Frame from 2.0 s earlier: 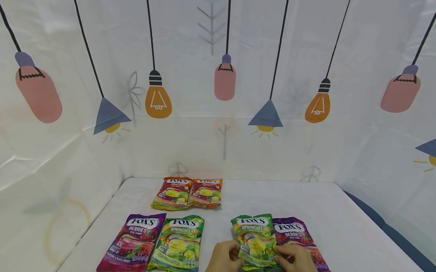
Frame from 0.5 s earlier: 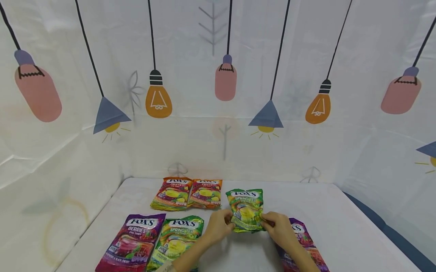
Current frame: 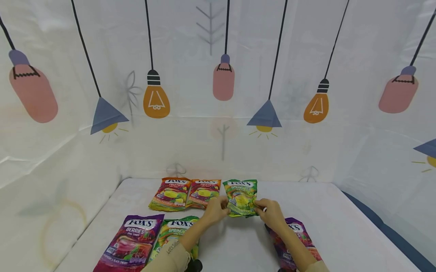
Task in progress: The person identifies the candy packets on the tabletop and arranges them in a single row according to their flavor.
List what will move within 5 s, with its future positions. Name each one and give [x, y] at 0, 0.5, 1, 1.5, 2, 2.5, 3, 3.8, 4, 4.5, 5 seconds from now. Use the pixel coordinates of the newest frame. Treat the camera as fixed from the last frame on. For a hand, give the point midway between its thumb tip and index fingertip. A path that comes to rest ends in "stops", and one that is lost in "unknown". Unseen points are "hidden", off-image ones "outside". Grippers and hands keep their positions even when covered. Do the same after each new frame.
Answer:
green Fox's candy packet: [241, 198] [237, 192] [235, 189] [235, 191] [235, 193] [236, 195] stops
left hand: [230, 212] [228, 203] [226, 200] [225, 201] [224, 202] [223, 203] [223, 208] [226, 209] [226, 213] [225, 223] [226, 234]
right hand: [256, 209] [251, 201] [249, 198] [248, 199] [248, 201] [252, 206] [254, 210] [255, 208] [253, 212] [250, 222] [250, 229]

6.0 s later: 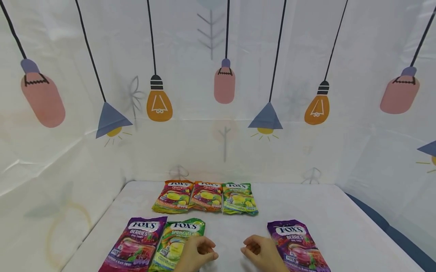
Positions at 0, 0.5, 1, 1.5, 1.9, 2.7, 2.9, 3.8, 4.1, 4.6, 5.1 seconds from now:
green Fox's candy packet: [178, 245] [178, 245] [178, 245] [178, 245] [178, 245] [182, 244] [184, 244] [194, 245] [200, 244] [209, 242] [219, 241]
left hand: [217, 254] [210, 260] [200, 260] [187, 257] [171, 255] [166, 270] [170, 271] [178, 267] [184, 266] [192, 264] [204, 261]
right hand: [243, 251] [234, 258] [224, 263] [213, 266] [205, 267] [199, 269] [205, 267] [211, 266] [216, 267] [225, 265] [235, 264]

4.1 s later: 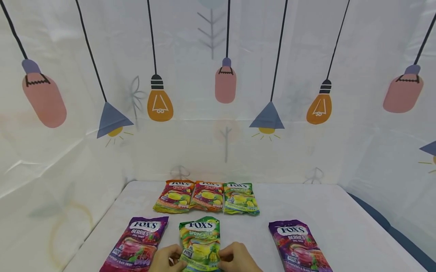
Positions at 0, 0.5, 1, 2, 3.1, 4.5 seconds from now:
green Fox's candy packet: [200, 244] [209, 242] [219, 241] [239, 237] [267, 227] [281, 205]
left hand: [184, 266] [193, 264] [204, 261] [227, 254] [255, 244] [272, 215]
right hand: [217, 267] [226, 265] [236, 264] [259, 257] [288, 248] [302, 222]

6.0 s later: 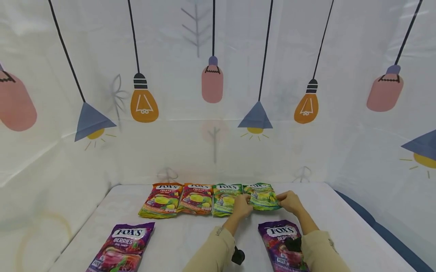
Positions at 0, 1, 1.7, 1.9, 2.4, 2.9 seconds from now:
left hand: [252, 203] [256, 215] [257, 216] [257, 220] [262, 240] [273, 259]
right hand: [281, 204] [283, 213] [286, 210] [287, 211] [294, 227] [304, 248]

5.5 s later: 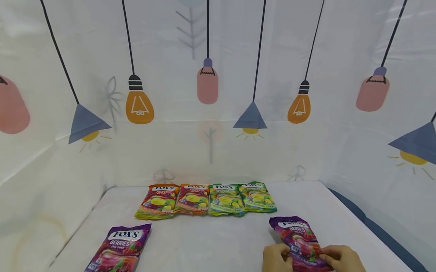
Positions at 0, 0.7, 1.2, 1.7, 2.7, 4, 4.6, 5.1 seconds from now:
purple Fox's Berries candy packet: [300, 243] [302, 218] [295, 202] [285, 189] [282, 193] stops
left hand: [297, 260] [298, 233] [289, 213] unknown

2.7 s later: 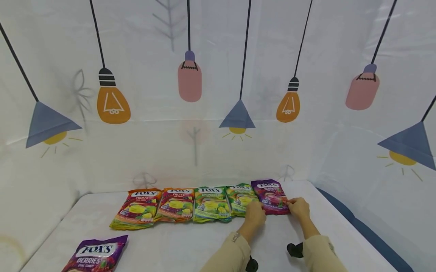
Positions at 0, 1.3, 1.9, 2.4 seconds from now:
left hand: [266, 212] [240, 235] [207, 252] [180, 264]
right hand: [291, 207] [261, 220] [232, 244] [206, 264]

